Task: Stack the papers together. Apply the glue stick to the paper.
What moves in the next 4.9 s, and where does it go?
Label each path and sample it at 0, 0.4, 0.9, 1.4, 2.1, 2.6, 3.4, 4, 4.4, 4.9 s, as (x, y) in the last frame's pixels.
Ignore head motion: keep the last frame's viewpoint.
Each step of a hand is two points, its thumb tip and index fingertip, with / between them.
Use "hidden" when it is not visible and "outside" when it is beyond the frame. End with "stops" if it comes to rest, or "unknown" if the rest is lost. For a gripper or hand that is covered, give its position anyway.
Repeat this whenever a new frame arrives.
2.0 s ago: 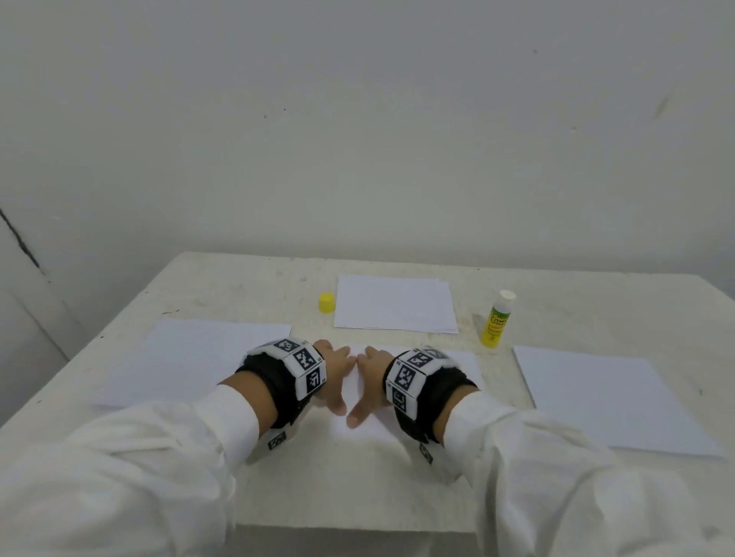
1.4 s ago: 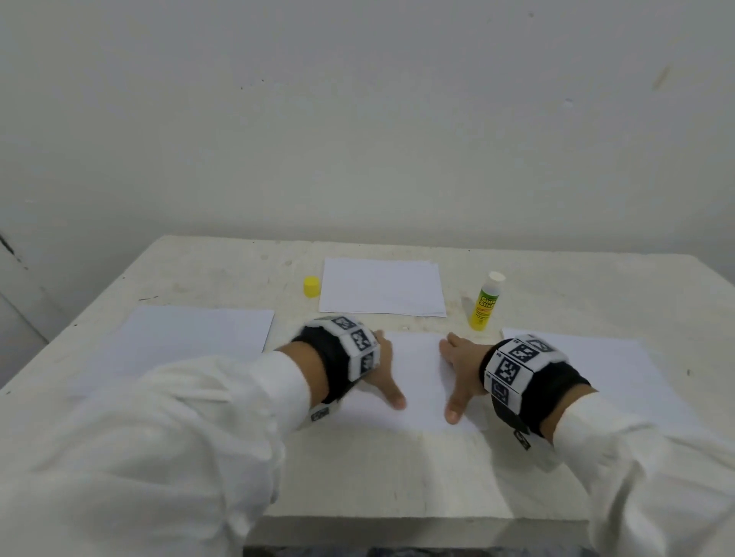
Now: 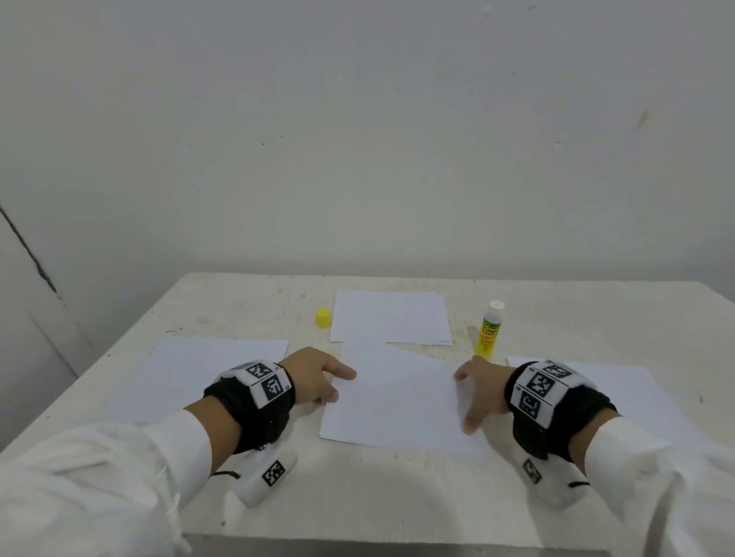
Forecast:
white paper sheet: (402, 399) (385, 335) (390, 314) stops
white paper sheet: (609, 396) (609, 396) (609, 396) (609, 396) (609, 396) (609, 396) (592, 401) (608, 400) (485, 408) (400, 407)
left hand: (333, 397)/(354, 377) (335, 339)/(342, 323) (370, 345)/(349, 315) (368, 347)/(348, 288) (522, 401)/(499, 370) (561, 421)/(520, 361) (547, 407)/(552, 399) (530, 412)/(535, 399) (410, 416)/(414, 386) (332, 418)/(343, 383)
right hand: (462, 428)/(457, 372) (437, 343)/(435, 330) (413, 351)/(432, 327) (412, 350)/(428, 333) (592, 419)/(621, 412) (604, 441)/(646, 436) (619, 410)/(605, 410) (644, 477)/(628, 451) (586, 381)/(595, 392) (480, 342)/(492, 340)

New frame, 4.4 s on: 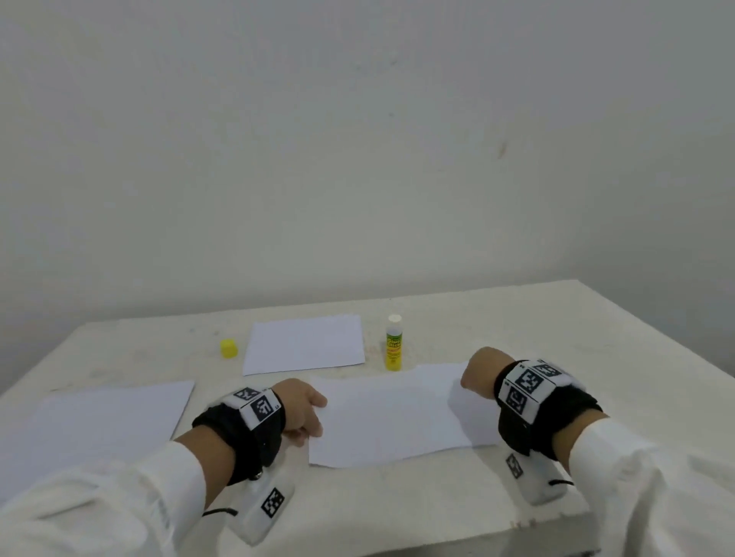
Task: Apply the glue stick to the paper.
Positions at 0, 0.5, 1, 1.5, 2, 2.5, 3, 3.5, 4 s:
yellow glue stick: (394, 342) (390, 342) (286, 349) (247, 373) (345, 362) (242, 384) (209, 433) (295, 431) (348, 361)
white paper sheet: (382, 419) (302, 433) (289, 435) stops
left hand: (313, 440)/(320, 410) (231, 458)/(247, 419) (240, 463)/(248, 419) (226, 473)/(244, 417) (224, 481)/(242, 415) (213, 491)/(241, 395) (217, 497)/(249, 393) (211, 493)/(244, 395) (212, 492)/(252, 392)
right hand: (470, 378)/(476, 386) (383, 356)/(396, 353) (281, 355)/(293, 343) (238, 372)/(257, 365) (337, 361)/(355, 355) (239, 388)/(256, 386) (210, 442)/(219, 436) (293, 446)/(309, 435) (345, 366)/(360, 366)

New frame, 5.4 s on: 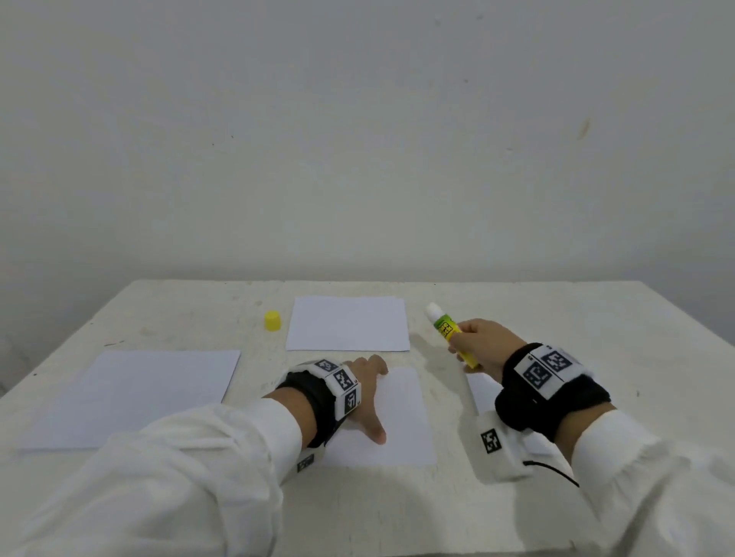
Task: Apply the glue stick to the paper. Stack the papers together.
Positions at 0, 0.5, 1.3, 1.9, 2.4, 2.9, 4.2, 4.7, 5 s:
white paper sheet: (138, 395) (138, 395) (138, 395) (138, 395) (128, 392) (97, 395) (108, 381) (143, 372) (186, 347)
left hand: (383, 439)/(381, 373) (367, 428)/(373, 392) (313, 404)/(324, 360) (116, 426)/(109, 386) (118, 429)/(109, 384) (94, 411)/(63, 380) (82, 372)/(77, 376) (85, 391)/(69, 401) (169, 375)/(154, 351)
right hand: (449, 346)/(448, 345) (434, 339)/(446, 326) (340, 373)/(355, 369) (182, 412)/(236, 366) (172, 387)/(201, 346) (159, 412)/(166, 403) (168, 388)/(160, 387) (174, 376)/(184, 365) (246, 355)/(232, 345)

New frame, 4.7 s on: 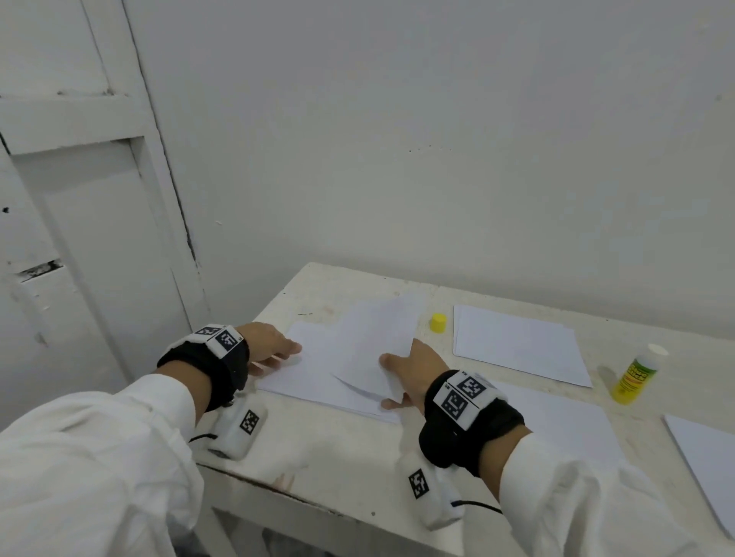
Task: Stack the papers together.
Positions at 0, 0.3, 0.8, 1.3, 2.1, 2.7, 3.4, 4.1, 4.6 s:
white paper sheet: (373, 347) (436, 337) (588, 423) (581, 445) (558, 440) (559, 440) (575, 446) (575, 449) (564, 439)
left hand: (299, 349)/(288, 355) (379, 354)/(354, 329) (474, 398)/(477, 386) (464, 431)/(479, 428) (466, 441)/(472, 425) (463, 447)/(472, 432) (462, 444)/(468, 428) (465, 444)/(471, 427) (469, 448)/(471, 397)
right hand: (380, 356)/(382, 347) (473, 354)/(461, 341) (615, 452)/(619, 451) (609, 484)/(621, 478) (612, 489)/(623, 480) (606, 486)/(617, 480) (628, 498)/(638, 487) (629, 500)/(632, 487) (510, 449)/(536, 426)

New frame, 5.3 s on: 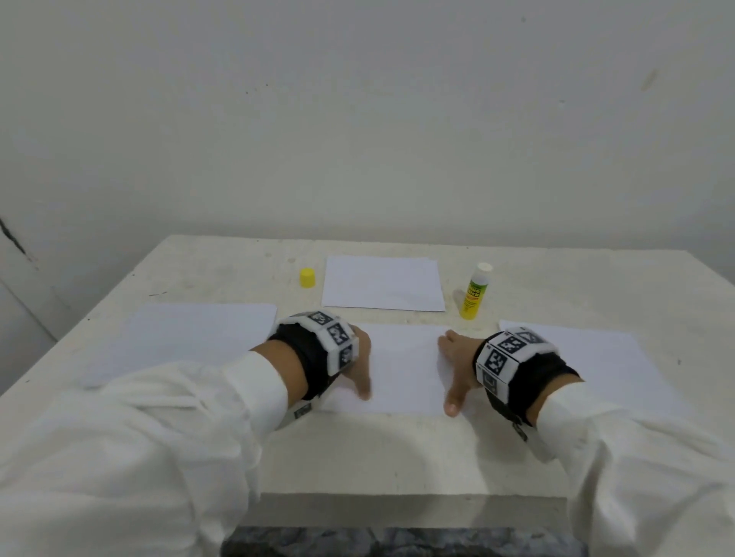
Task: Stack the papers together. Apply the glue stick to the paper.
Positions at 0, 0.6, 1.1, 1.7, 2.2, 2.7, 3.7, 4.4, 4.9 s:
white paper sheet: (400, 369) (400, 369) (400, 369) (400, 369) (399, 365) (384, 331) (384, 278) stops
left hand: (369, 395)/(351, 364) (340, 406)/(338, 318) (323, 406)/(332, 327) (322, 411)/(322, 341) (347, 373)/(340, 296) (318, 314)/(332, 300) (351, 311)/(329, 253) (416, 332)/(396, 327) (554, 378)/(517, 340)
right hand: (447, 409)/(445, 334) (447, 417)/(426, 335) (332, 411)/(313, 361) (466, 411)/(440, 327) (460, 414)/(432, 324) (426, 334)/(434, 314) (409, 317)/(431, 271) (448, 355)/(454, 343) (602, 398)/(637, 396)

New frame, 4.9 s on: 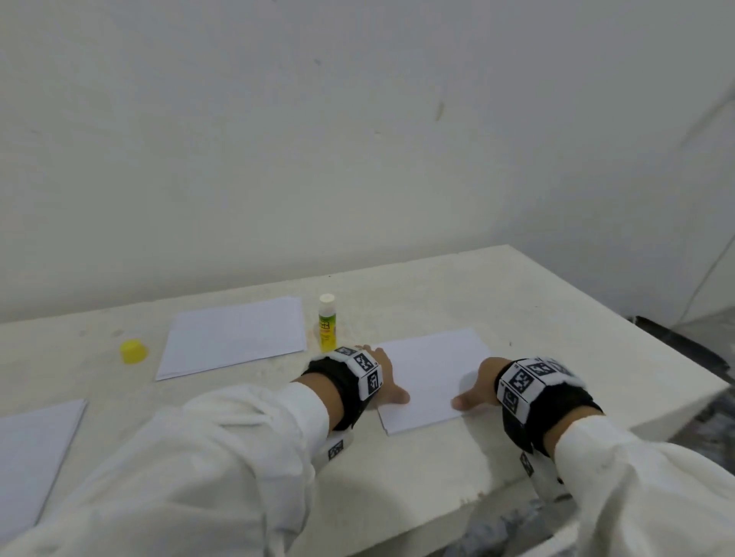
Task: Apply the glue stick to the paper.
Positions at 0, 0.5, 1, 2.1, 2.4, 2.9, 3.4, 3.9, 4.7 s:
yellow glue stick: (327, 323) (327, 323) (327, 323) (327, 323) (330, 323) (293, 299) (177, 367) (251, 358) (184, 391)
white paper sheet: (434, 379) (437, 379) (430, 375) (344, 405) (249, 427) (181, 450) stops
left hand: (410, 393)/(378, 362) (417, 397)/(390, 341) (391, 392)/(407, 379) (281, 411)/(291, 389) (196, 451)/(215, 417) (181, 465)/(198, 418) (176, 490)/(187, 421) (169, 498)/(184, 419) (166, 500)/(185, 395)
right hand: (452, 401)/(482, 387) (450, 403)/(479, 392) (447, 395)/(453, 372) (446, 358)/(451, 361) (325, 342)/(351, 329) (288, 311)/(299, 311) (162, 366)/(188, 361) (240, 357)/(257, 349) (167, 395)/(198, 391)

